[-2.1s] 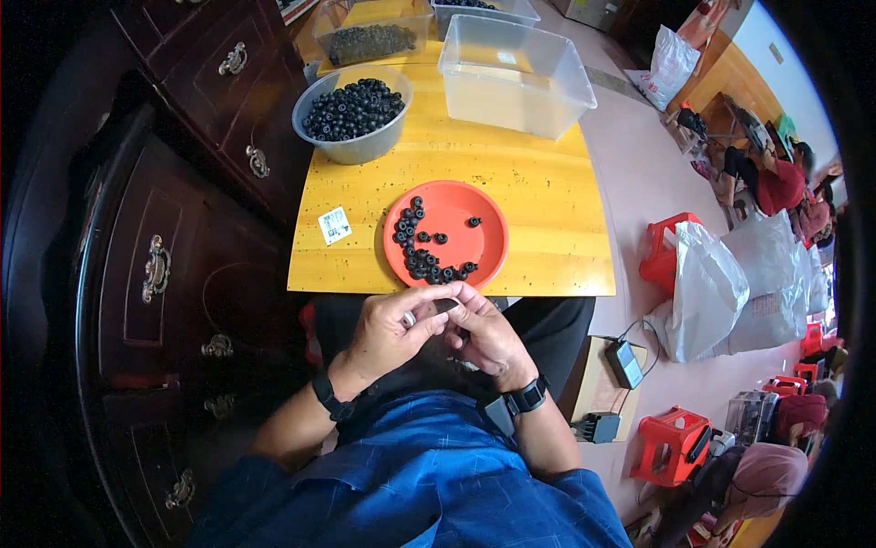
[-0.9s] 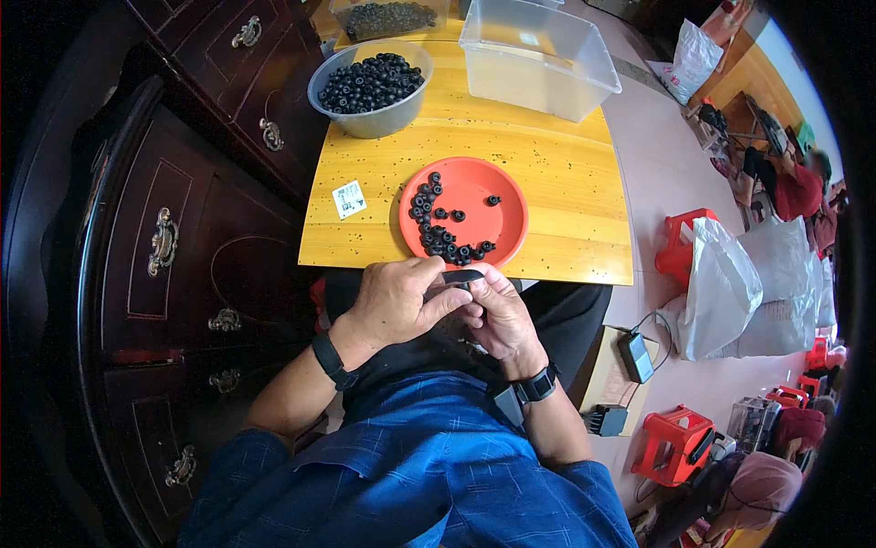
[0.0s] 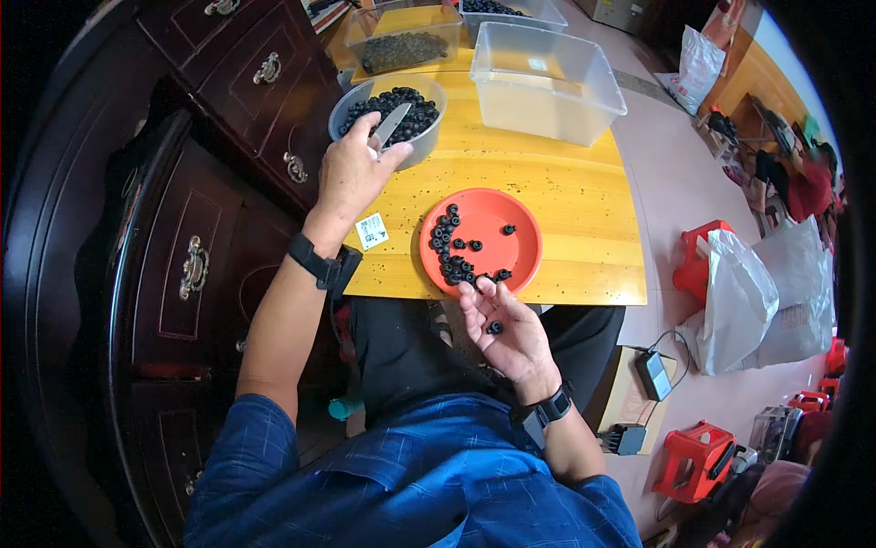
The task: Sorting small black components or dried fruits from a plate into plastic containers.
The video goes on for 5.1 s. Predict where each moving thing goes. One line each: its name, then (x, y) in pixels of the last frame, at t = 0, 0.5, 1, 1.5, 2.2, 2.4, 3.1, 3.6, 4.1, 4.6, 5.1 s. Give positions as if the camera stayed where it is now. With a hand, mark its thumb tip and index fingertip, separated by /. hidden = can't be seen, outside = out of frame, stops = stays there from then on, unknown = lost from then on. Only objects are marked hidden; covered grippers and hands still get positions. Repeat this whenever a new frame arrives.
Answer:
small knife: (385, 132) (486, 315) (473, 302) (456, 300) (471, 301) (467, 293) (475, 286) (474, 292) (418, 184) (435, 232) (448, 258)
small black plastic ring: (495, 327) (490, 317) (484, 306) (478, 295) hidden hidden (486, 293) hidden hidden hidden hidden
left hand: (410, 151)/(386, 121) (488, 325)/(491, 302) (478, 307)/(484, 285) (479, 307)/(478, 289) (486, 303)/(480, 292) (487, 294)/(471, 287) (492, 303)/(467, 292) (484, 305)/(462, 299) (432, 202)/(420, 207) (441, 245)/(430, 225) (458, 274)/(442, 257)
right hand: (504, 284)/(483, 283) (509, 272)/(476, 270) (496, 286)/(483, 284) (494, 289)/(476, 288) (498, 285)/(491, 286) (503, 275)/(496, 277) (502, 279)/(490, 281) (495, 284)/(489, 283) (493, 281)/(498, 266) (464, 294)/(472, 277) (469, 275)/(484, 269)

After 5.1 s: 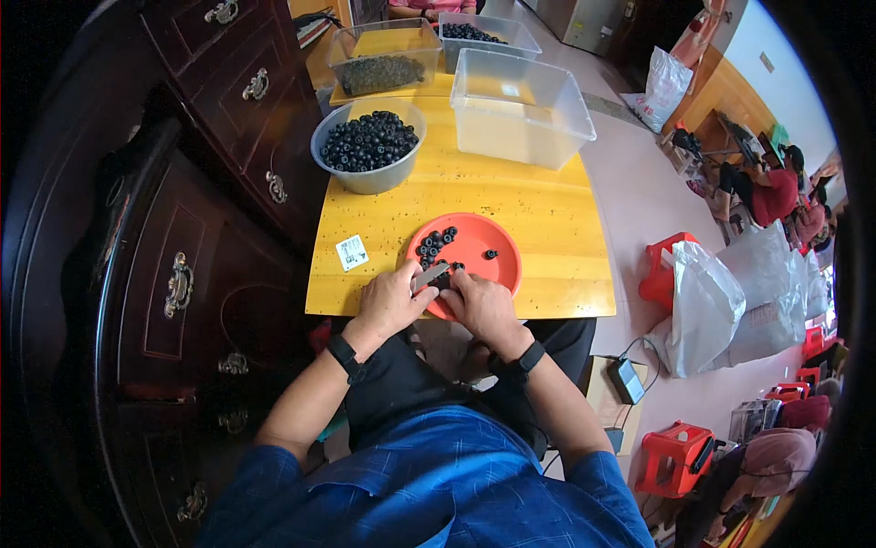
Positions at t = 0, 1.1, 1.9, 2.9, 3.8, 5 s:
small knife: (424, 278) (469, 319) (449, 323) (448, 310) (386, 167) (456, 336)
handful of black plastic rings: hidden (480, 307) (472, 344) (479, 338) (464, 330) (473, 346)
left hand: (435, 293)/(418, 278) (473, 331)/(470, 307) (461, 327)/(465, 304) (461, 323)/(447, 308) (404, 190)/(390, 171) (449, 323)/(457, 307)
right hand: (446, 294)/(459, 288) (499, 278)/(477, 275) (474, 310)/(459, 312) (486, 307)/(474, 309) (477, 300)/(454, 300) (469, 308)/(462, 305)

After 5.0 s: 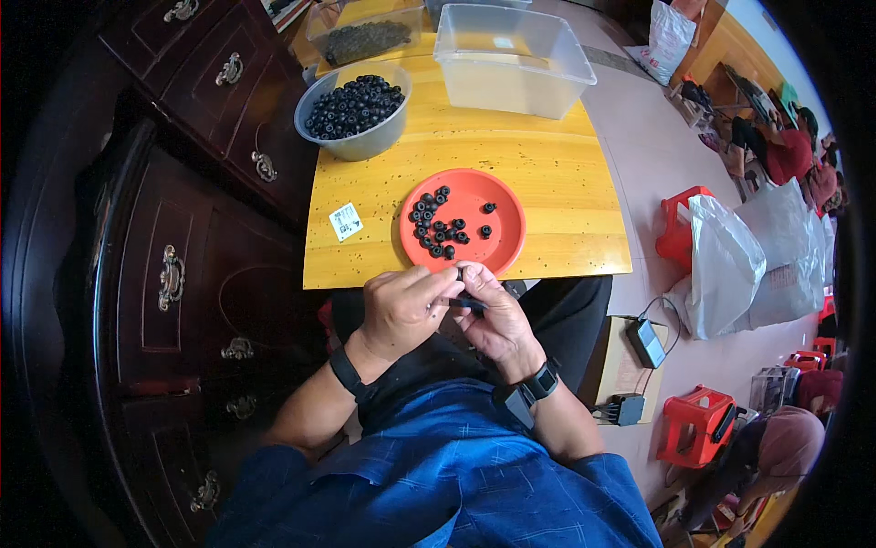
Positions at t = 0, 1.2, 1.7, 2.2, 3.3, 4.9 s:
small knife: (456, 301) (452, 280) (382, 151) (454, 284) (440, 285) (447, 271)
left hand: (448, 288)/(455, 270) (467, 290)/(447, 279) (400, 178)/(383, 147) (459, 299)/(460, 277) (458, 305)/(440, 287) (447, 283)/(434, 274)
right hand: (470, 270)/(462, 268) (472, 276)/(463, 272) (485, 258)/(452, 258) (475, 273)/(450, 264) (477, 275)/(467, 277) (469, 282)/(453, 285)

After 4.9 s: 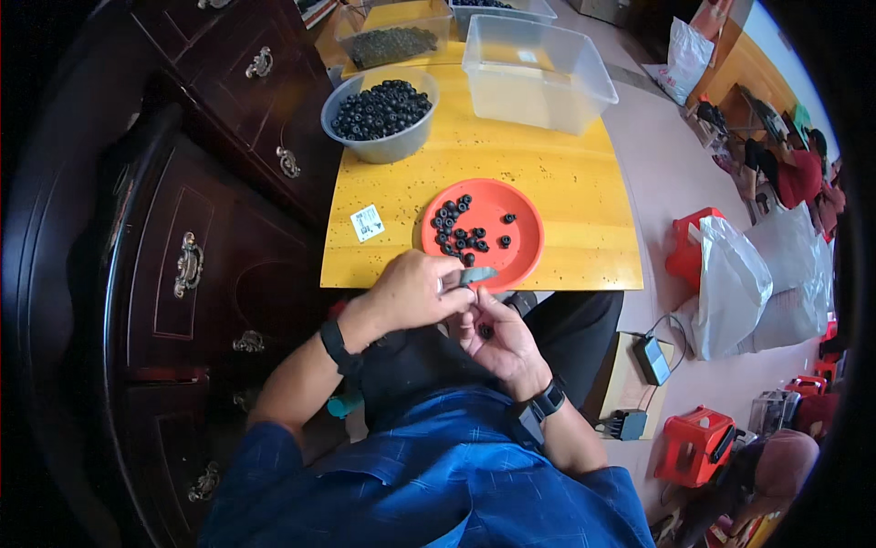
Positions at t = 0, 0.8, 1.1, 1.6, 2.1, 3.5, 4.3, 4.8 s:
small knife: (464, 277) (490, 314) (465, 285) (465, 293) (455, 277) (472, 282) (466, 278) (465, 252)
handful of black plastic rings: (486, 330) hidden hidden hidden (477, 291) (476, 294) (477, 288) hidden
left hand: (464, 289)/(451, 280) (487, 325)/(487, 307) (471, 295)/(471, 275) (469, 302)/(476, 277) (472, 297)/(482, 284) (490, 307)/(468, 280) (479, 295)/(477, 282) (465, 274)/(462, 267)
right hand: (484, 289)/(469, 291) (505, 273)/(473, 271) (496, 278)/(476, 274) (489, 287)/(475, 279) (493, 282)/(465, 273) (487, 280)/(479, 273) (490, 269)/(483, 278) (484, 263)/(481, 270)

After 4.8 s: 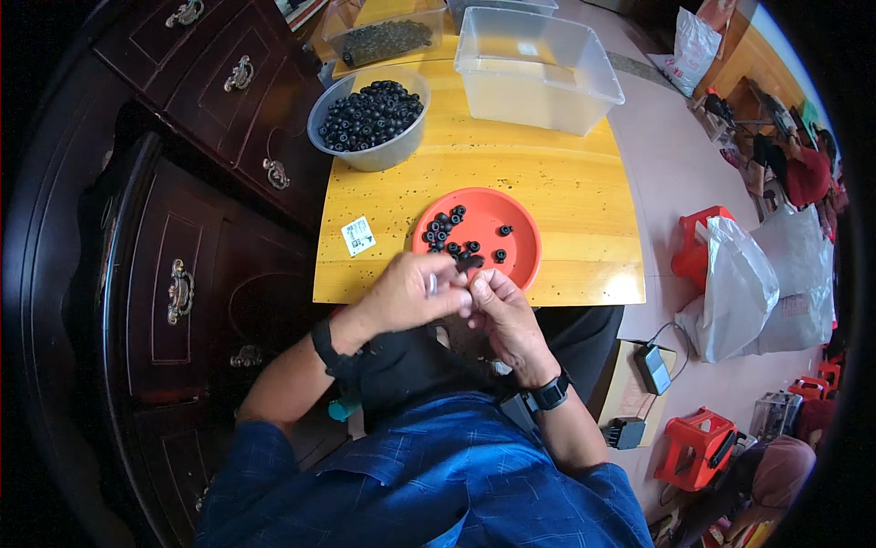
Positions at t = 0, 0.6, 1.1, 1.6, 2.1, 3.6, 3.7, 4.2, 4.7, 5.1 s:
small knife: (458, 269) (385, 182) (418, 225) (425, 229) (406, 242) (444, 273) (436, 269) (422, 282) (444, 283) (457, 289)
handful of black plastic rings: hidden hidden hidden hidden (488, 266) (461, 300) (466, 302) (478, 309) (491, 316) hidden
left hand: (458, 292)/(456, 285) (398, 197)/(387, 187) (423, 242)/(414, 231) (428, 246)/(418, 237) (412, 263)/(411, 250) (444, 277)/(446, 260) (439, 275)/(441, 260) (436, 281)/(428, 278) (456, 296)/(443, 290) (473, 310)/(463, 285)
right hand: (478, 282)/(475, 288) (442, 306)/(447, 271) (438, 305)/(448, 283) (451, 302)/(467, 291) (501, 235)/(478, 243) (458, 264)/(447, 278) (459, 270)/(445, 282) (449, 280)/(425, 281) (492, 281)/(479, 283) (483, 284)/(472, 289)

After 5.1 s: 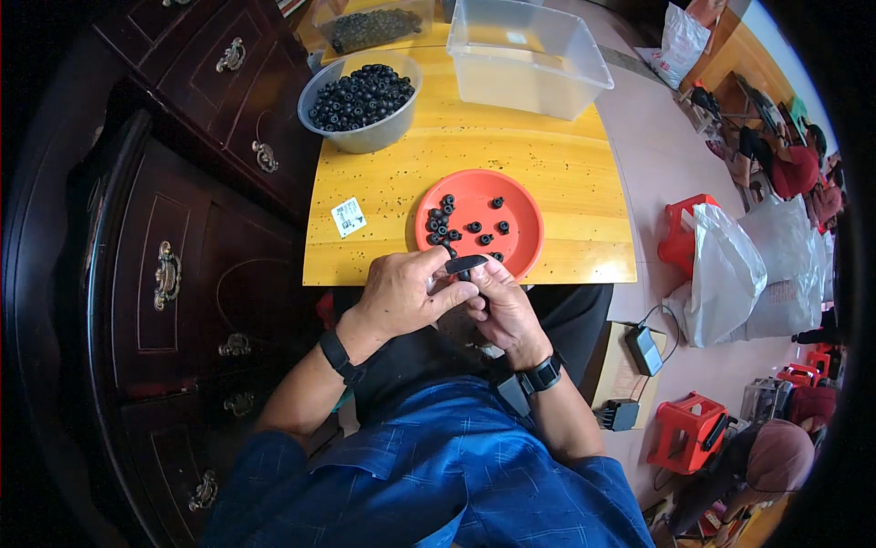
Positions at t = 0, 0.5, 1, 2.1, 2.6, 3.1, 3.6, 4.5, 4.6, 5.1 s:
small knife: (453, 267) (457, 271) (455, 265) (380, 125) (453, 263) (446, 259) (437, 258) (460, 272) (459, 272) (452, 267)
handful of black plastic rings: hidden hidden hidden (476, 283) (472, 294) (482, 297) (489, 308) (490, 306) stops
left hand: (470, 288)/(459, 263) (472, 289)/(455, 270) (470, 284)/(446, 270) (406, 156)/(387, 143) (460, 281)/(459, 264) (460, 279)/(458, 270) (461, 280)/(463, 278) (478, 291)/(451, 273) (477, 290)/(447, 276) (464, 281)/(459, 260)
right hand: (479, 262)/(468, 267) (478, 266)/(468, 269) (474, 262)/(467, 267) (486, 252)/(461, 253) (473, 259)/(455, 245) (477, 262)/(464, 257) (481, 274)/(480, 281) (482, 274)/(474, 269) stops

